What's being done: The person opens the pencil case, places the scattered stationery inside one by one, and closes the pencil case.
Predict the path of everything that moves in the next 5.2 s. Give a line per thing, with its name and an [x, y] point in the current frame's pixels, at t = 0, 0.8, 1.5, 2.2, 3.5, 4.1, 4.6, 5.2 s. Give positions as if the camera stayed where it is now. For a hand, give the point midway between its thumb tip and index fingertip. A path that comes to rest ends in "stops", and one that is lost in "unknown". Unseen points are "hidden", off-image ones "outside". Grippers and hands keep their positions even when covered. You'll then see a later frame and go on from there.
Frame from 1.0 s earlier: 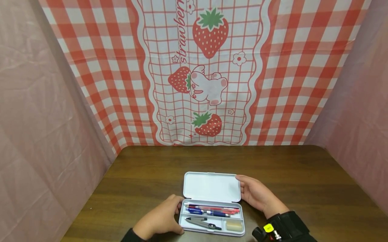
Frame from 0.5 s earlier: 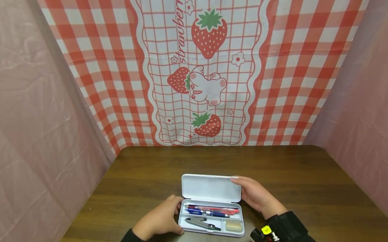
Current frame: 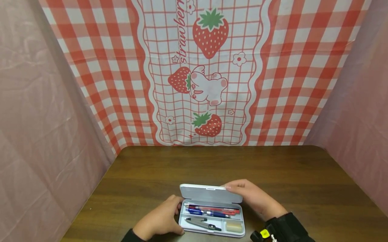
white pencil case: [212, 212] [212, 214] [211, 216] [210, 216] [211, 216] [211, 216] [209, 215] [207, 202]
left hand: [189, 217] [189, 216] [191, 217] [189, 217] [189, 217] [189, 217] [194, 210] [195, 208]
right hand: [227, 188] [221, 196] [218, 212] [213, 223] [206, 226] [212, 222] [224, 216] [223, 206]

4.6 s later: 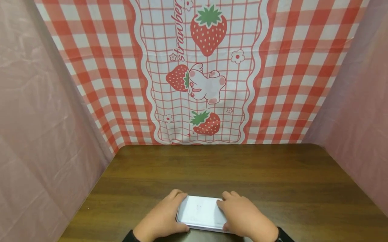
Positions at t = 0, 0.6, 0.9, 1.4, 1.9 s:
white pencil case: [208, 214] [206, 201] [206, 196] [203, 189] [204, 186]
left hand: [193, 209] [193, 207] [193, 207] [192, 201] [194, 197]
right hand: [223, 215] [222, 205] [225, 204] [222, 197] [222, 196]

